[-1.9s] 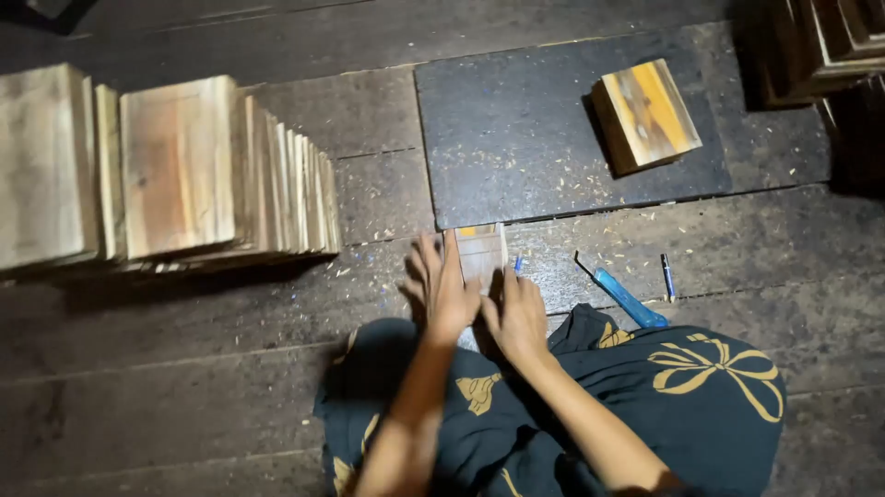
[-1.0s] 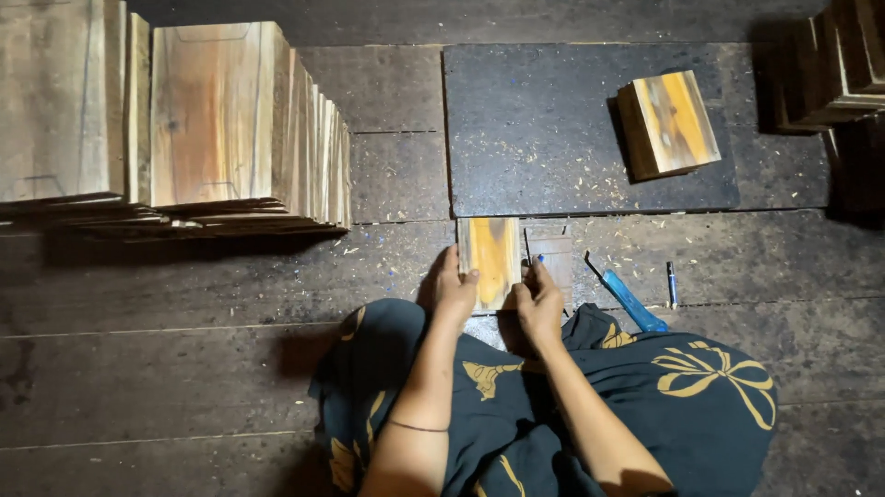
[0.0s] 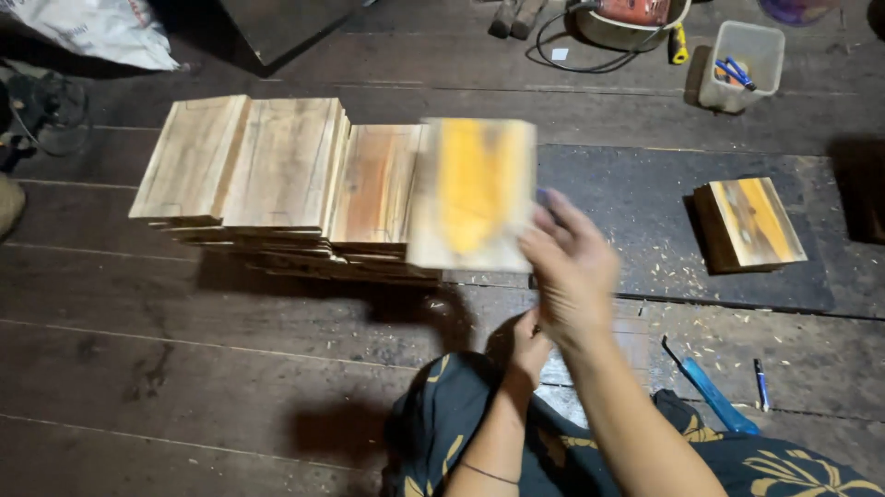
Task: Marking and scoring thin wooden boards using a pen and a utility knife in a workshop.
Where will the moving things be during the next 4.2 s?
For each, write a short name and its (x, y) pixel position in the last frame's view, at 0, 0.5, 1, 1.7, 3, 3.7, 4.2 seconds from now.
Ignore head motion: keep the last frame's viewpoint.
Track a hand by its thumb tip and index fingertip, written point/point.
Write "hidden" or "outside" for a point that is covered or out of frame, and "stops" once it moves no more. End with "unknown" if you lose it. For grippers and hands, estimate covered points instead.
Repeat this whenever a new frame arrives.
wooden board with a tapered orange patch: (473, 193) (385, 180) stops
orange wooden board with a knotted gray streak: (758, 221) (758, 221) (758, 221) (756, 226) (599, 322) (606, 320) (611, 334)
short blue marking pen: (545, 197) (456, 179) (576, 220) (817, 246) hidden hidden (676, 303)
left hand: (560, 319)/(558, 302) (569, 318)/(556, 302) (569, 328)/(558, 308) (575, 329)/(562, 313) (587, 321)/(577, 297) (591, 320)/(579, 295) (580, 328)/(552, 292)
right hand: (513, 236)/(551, 195) (412, 243)/(445, 179) (535, 259)/(562, 224) (718, 268)/(801, 243) (642, 349)/(635, 339) (653, 339)/(645, 337) (641, 340)/(664, 306)

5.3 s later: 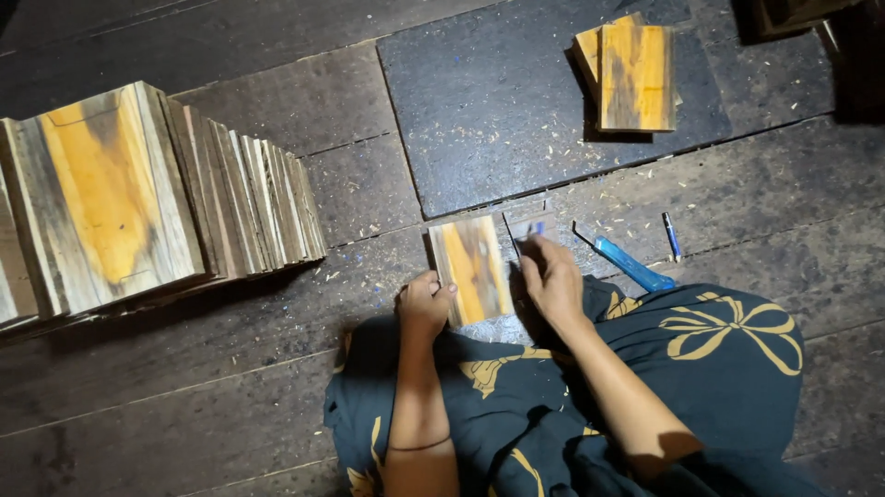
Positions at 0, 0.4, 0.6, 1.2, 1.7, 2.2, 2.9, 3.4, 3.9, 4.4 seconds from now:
orange wooden board with a knotted gray streak: (472, 269) (468, 268) (468, 269) (470, 256) stops
thin brown notched template: (534, 246) (541, 243) (549, 250) (531, 257) (469, 258) (471, 256) (475, 250) stops
short blue marking pen: (536, 229) (572, 227) (583, 229) (567, 237) (506, 239) (515, 256) (529, 247) (493, 210) hidden hidden
left hand: (454, 288)/(444, 279) (465, 302)/(437, 273) (476, 298)/(428, 254) (477, 299)/(434, 240) (452, 277)/(440, 247) (468, 289)/(446, 248) (491, 298)/(470, 244) stops
right hand: (518, 264)/(526, 239) (529, 278)/(562, 230) (535, 281)/(575, 231) (515, 290)/(553, 240) (474, 282)/(497, 244) (493, 297)/(504, 265) (531, 261)/(528, 243) (497, 216)/(493, 208) (518, 292)/(509, 290) (507, 241)/(510, 246)

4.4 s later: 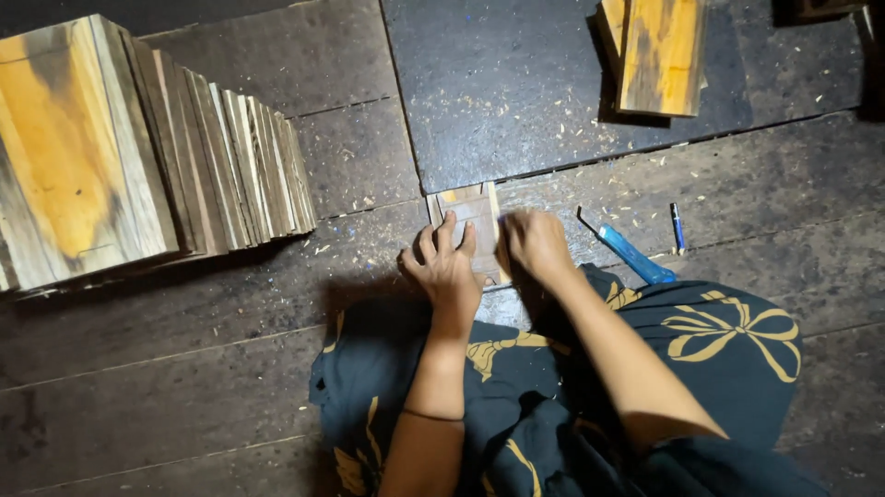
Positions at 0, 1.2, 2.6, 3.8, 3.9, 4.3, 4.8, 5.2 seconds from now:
left hand: (485, 281)/(472, 232) (500, 289)/(478, 230) (493, 288)/(483, 229) (445, 205)/(462, 113) (434, 193)/(462, 112) (458, 216)/(461, 106) (425, 194)/(458, 109) (428, 196)/(461, 109)
right hand: (508, 225)/(510, 231) (511, 223)/(514, 231) (497, 215)/(498, 201) (446, 261)/(449, 268) (440, 255)/(444, 264) (453, 272)/(448, 270) (456, 230)/(433, 224) (440, 263)/(439, 274)

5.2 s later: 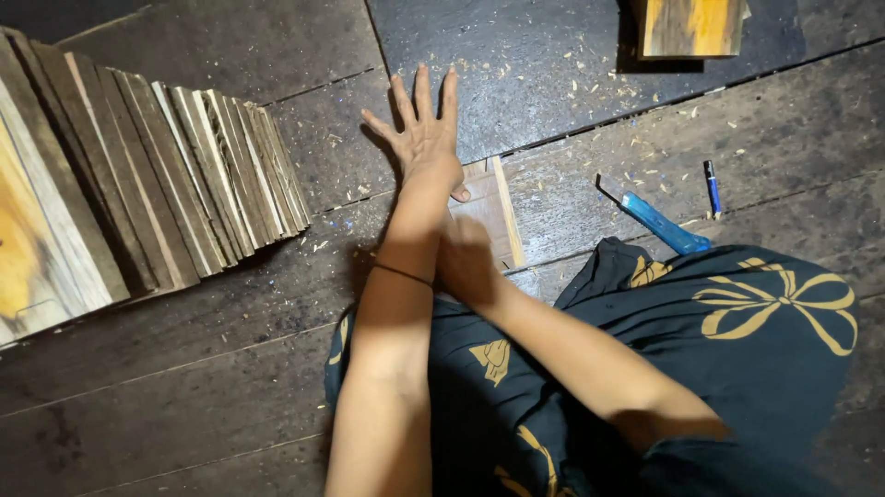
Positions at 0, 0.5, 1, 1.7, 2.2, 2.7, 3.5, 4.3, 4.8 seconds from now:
short blue marking pen: hidden hidden hidden (534, 215) (447, 168) (478, 166) (534, 161) hidden hidden
left hand: (420, 175)/(447, 70) (424, 177)/(446, 73) (443, 190)/(444, 77) (486, 254)/(475, 217) (491, 259)/(475, 230) (490, 255)/(474, 222) (487, 263)/(475, 212) (469, 232)/(463, 216) (472, 234)/(477, 212)
right hand: (441, 246)/(441, 258) (472, 271)/(453, 258) (463, 271)/(461, 268) (541, 220)/(539, 217) (457, 171)/(452, 168) (467, 188)/(464, 182) (535, 163)/(534, 160) (454, 177)/(466, 183) (514, 198)/(511, 183)

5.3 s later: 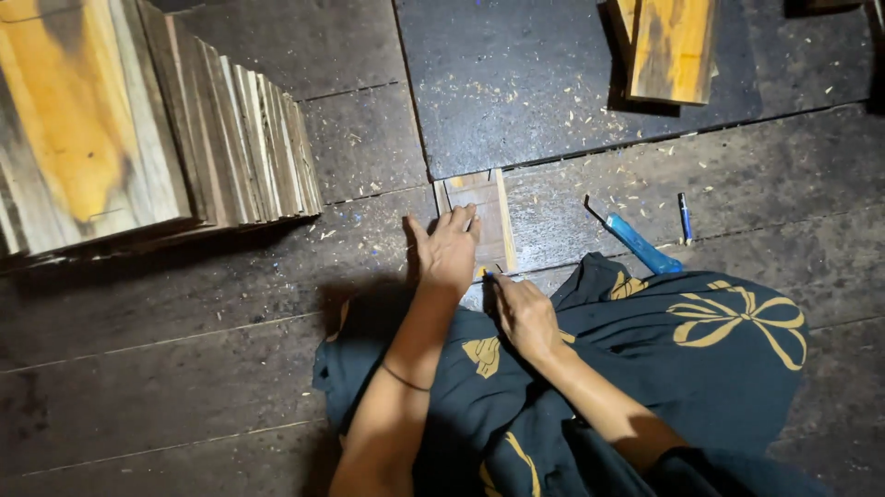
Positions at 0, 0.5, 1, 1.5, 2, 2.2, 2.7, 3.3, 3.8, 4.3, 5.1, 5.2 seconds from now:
orange wooden board with a knotted gray streak: (474, 225) (474, 225) (474, 225) (474, 225) (474, 225) (474, 225) (472, 228) (345, 136) (55, 129) stops
orange wooden board with a broad brown stripe: (672, 43) (672, 43) (672, 43) (672, 43) (672, 43) (672, 43) (672, 43) (672, 43) (672, 43) (672, 43) (617, 132) (596, 152)
thin brown notched template: (477, 225) (477, 225) (477, 225) (477, 225) (474, 232) (520, 228) (546, 232) stops
short blue marking pen: (489, 277) hidden hidden hidden (509, 216) (560, 225) (525, 223) (431, 148) (132, 139) (581, 92) hidden hidden
left hand: (468, 251)/(479, 221) (461, 235)/(451, 220) (470, 229)/(479, 217) (461, 239)/(479, 220) (467, 277)/(459, 243) (465, 286)/(436, 251) (455, 249)/(430, 228) (447, 217)/(437, 207) (464, 219)/(452, 204) (459, 239)/(445, 221) stops
right hand: (498, 291)/(496, 279) (485, 313)/(486, 309) (492, 294)/(485, 276) (506, 301)/(505, 281) (472, 270)/(504, 215) (506, 261)/(545, 223) (505, 251)/(521, 224) (385, 202)/(442, 127) (131, 249)/(103, 156) (522, 139)/(557, 104) (690, 154)/(627, 144) (670, 180)/(596, 164)

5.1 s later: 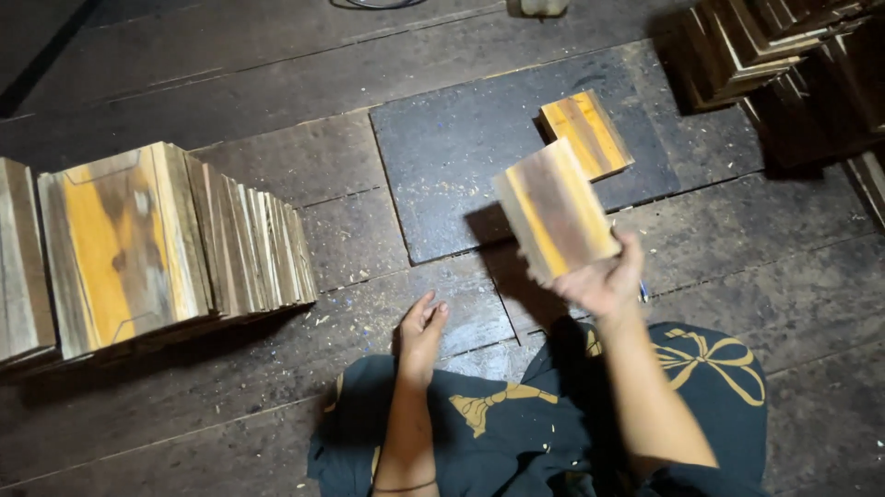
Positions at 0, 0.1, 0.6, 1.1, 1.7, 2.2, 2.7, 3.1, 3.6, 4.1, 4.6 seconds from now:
orange wooden board with a broad brown stripe: (556, 210) (540, 227) (498, 271) (454, 311) (466, 305) (461, 300) stops
thin brown notched template: (526, 297) (526, 297) (526, 297) (526, 297) (526, 297) (514, 288) (525, 285) (464, 298) stops
short blue marking pen: hidden hidden hidden hidden (471, 317) (548, 286) (566, 284) (502, 289) (501, 299) (503, 294) (494, 269)
left hand: (443, 305)/(431, 291) (443, 305)/(430, 292) (422, 292)/(437, 281) (417, 297)/(455, 282) (430, 290)/(430, 290) (474, 348)/(441, 285) (470, 355)/(441, 286) (442, 322)/(430, 286) (473, 343)/(438, 285) (477, 338)/(447, 282) (481, 335)/(460, 289)
right hand: (609, 222)/(563, 218) (594, 243)/(540, 236) (539, 296)/(510, 276) (498, 324)/(519, 280) (458, 347)/(459, 327) (509, 325)/(538, 286) (513, 323)/(552, 282) (460, 332)/(492, 289) (485, 332)/(490, 300) (491, 317)/(495, 299) (496, 276)/(493, 266)

